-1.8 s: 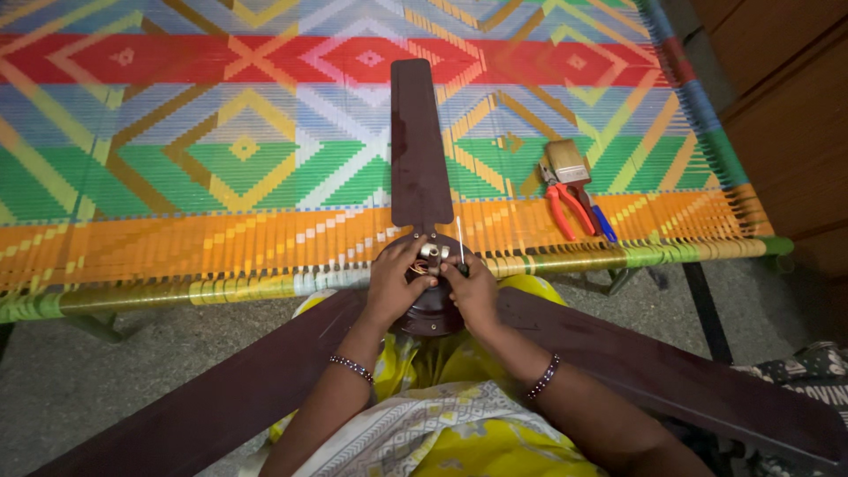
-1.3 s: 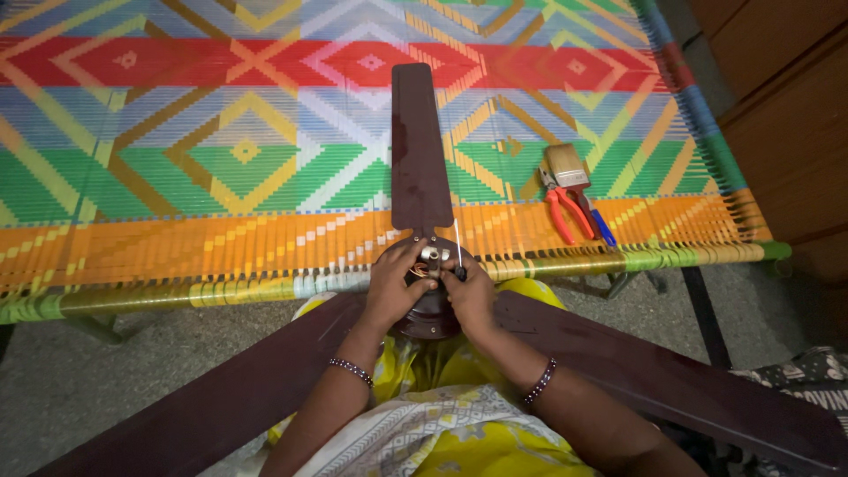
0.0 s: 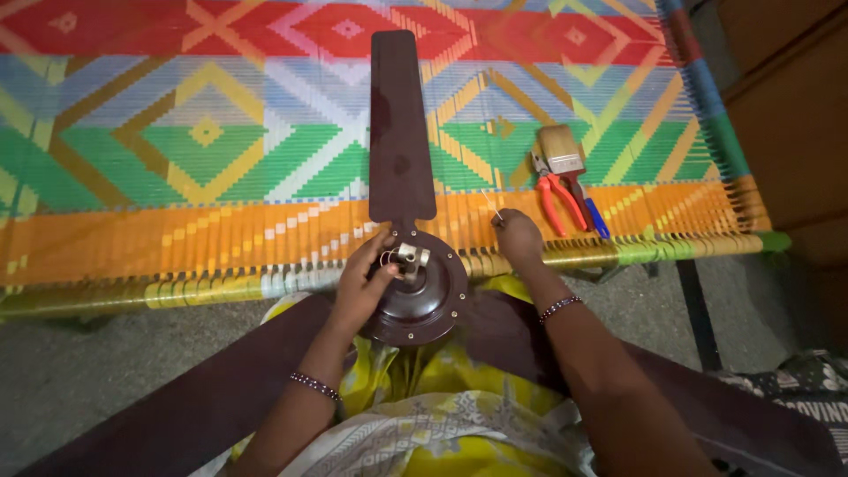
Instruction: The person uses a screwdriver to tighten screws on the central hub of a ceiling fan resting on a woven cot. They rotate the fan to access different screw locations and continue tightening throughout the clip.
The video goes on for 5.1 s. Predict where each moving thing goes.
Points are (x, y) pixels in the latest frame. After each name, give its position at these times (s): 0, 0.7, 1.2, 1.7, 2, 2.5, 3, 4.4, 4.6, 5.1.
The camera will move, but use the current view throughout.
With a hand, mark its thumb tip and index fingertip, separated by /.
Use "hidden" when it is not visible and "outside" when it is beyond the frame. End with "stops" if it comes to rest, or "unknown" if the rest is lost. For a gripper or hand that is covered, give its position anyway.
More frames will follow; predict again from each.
black-handled screwdriver: (501, 220) (489, 223) (436, 245) (437, 241) (456, 233) (432, 238) (430, 231) (443, 242) (448, 240) (447, 247)
left hand: (396, 266)/(385, 228) (392, 261)/(387, 232) (385, 253)/(383, 225) (396, 256)/(393, 230) (392, 256)/(392, 235) (390, 247)/(391, 230) (406, 251)/(402, 234) (397, 247)/(397, 237) stops
right hand: (498, 226)/(497, 223) (473, 236)/(472, 223) (428, 271)/(415, 245) (427, 263)/(417, 238) (436, 250)/(432, 231) (420, 254)/(414, 237) (415, 242)/(413, 234) (428, 266)/(419, 246) (433, 268)/(423, 246) (435, 277)/(433, 256)

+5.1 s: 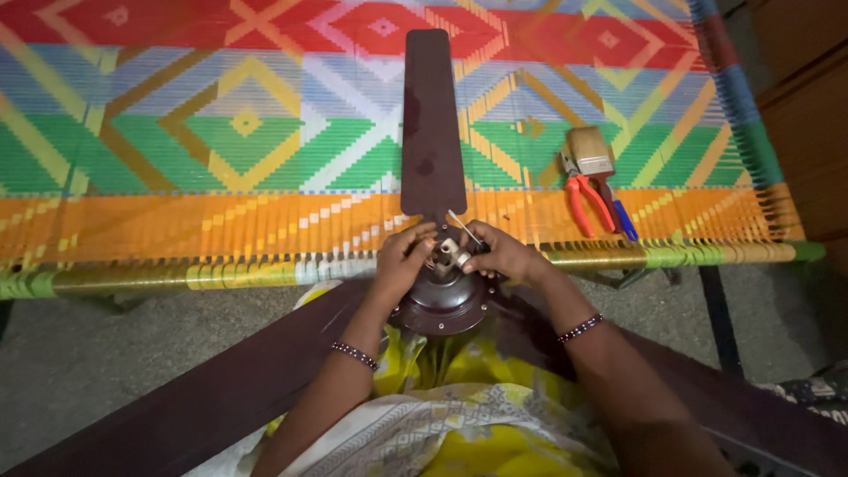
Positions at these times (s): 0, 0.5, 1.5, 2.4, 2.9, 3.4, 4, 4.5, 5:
dark brown ceiling fan: (441, 285) (434, 281) (427, 279) (428, 282) (426, 278) (427, 276) (422, 280) (424, 278) (430, 274)
black-handled screwdriver: (476, 240) (467, 261) (462, 265) (473, 253) (471, 254) (471, 247) (467, 247) (483, 235) (487, 235)
white cylindrical fan capacitor: (450, 248) (454, 268) (446, 268) (442, 270) (434, 272) (438, 270) (436, 270) (452, 259) (453, 250)
left hand: (430, 243)/(431, 226) (417, 246)/(411, 219) (433, 282)/(440, 267) (433, 290)/(426, 269) (434, 287)/(418, 262) (435, 287)/(424, 267) (430, 285)/(419, 273) (423, 286)/(412, 274) (426, 286)/(415, 254)
right hand: (464, 269)/(462, 248) (451, 290)/(464, 272) (445, 286)/(457, 272) (457, 263)/(463, 256) (447, 268)/(456, 254) (448, 264)/(455, 251) (444, 261)/(448, 253) (461, 247)/(461, 238) (467, 243)/(468, 235)

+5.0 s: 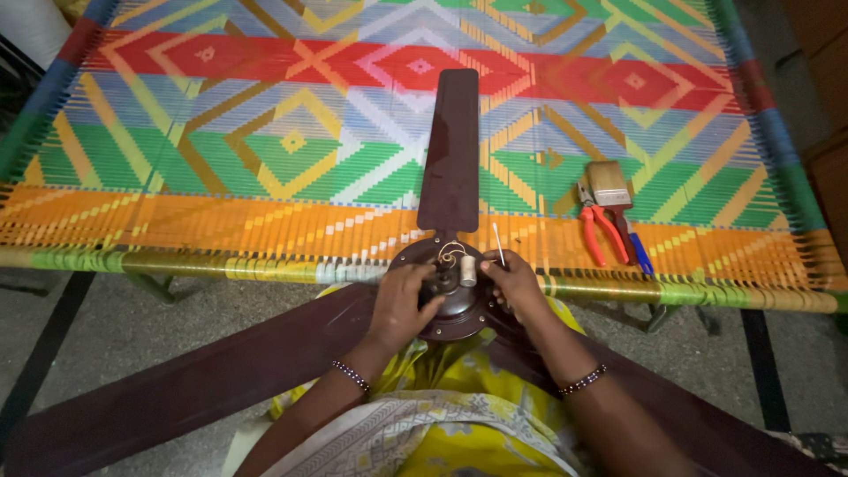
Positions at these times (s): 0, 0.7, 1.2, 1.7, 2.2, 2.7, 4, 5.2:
black-handled screwdriver: (502, 258) (494, 260) (509, 257) (486, 266) (513, 255) (509, 255) (502, 266) (494, 297)
white cylindrical fan capacitor: (468, 270) (472, 260) (470, 255) (455, 248) stops
left hand: (439, 300)/(430, 270) (450, 291)/(432, 244) (423, 263)/(412, 240) (419, 258)/(413, 241) (412, 256)/(408, 239) (412, 263)/(411, 245) (414, 304)/(414, 281) (420, 292)/(422, 278)
right hand: (482, 265)/(485, 258) (475, 282)/(492, 259) (488, 269)/(495, 256) (473, 282)/(477, 247) (490, 265)/(491, 251) (494, 264)/(496, 251) (504, 281)/(502, 263) (500, 314)/(496, 297)

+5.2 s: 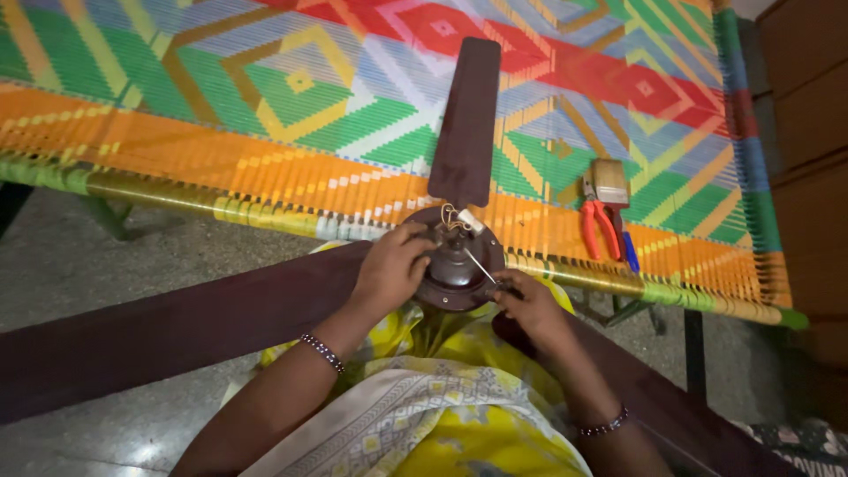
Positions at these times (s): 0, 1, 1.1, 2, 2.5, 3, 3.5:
black-handled screwdriver: (492, 278) (494, 271) (496, 269) (485, 266) (489, 262) (492, 260) (484, 271)
left hand: (426, 261)/(431, 246) (420, 249)/(425, 223) (423, 252)/(427, 221) (429, 282)/(447, 248) (438, 286)/(449, 241) (425, 272)/(427, 229) (433, 280)/(433, 232)
right hand: (496, 296)/(493, 279) (499, 286)/(497, 269) (501, 284)/(499, 266) (488, 282)/(489, 261) (491, 278)/(495, 258) (486, 273)/(494, 254) (469, 284)/(473, 261)

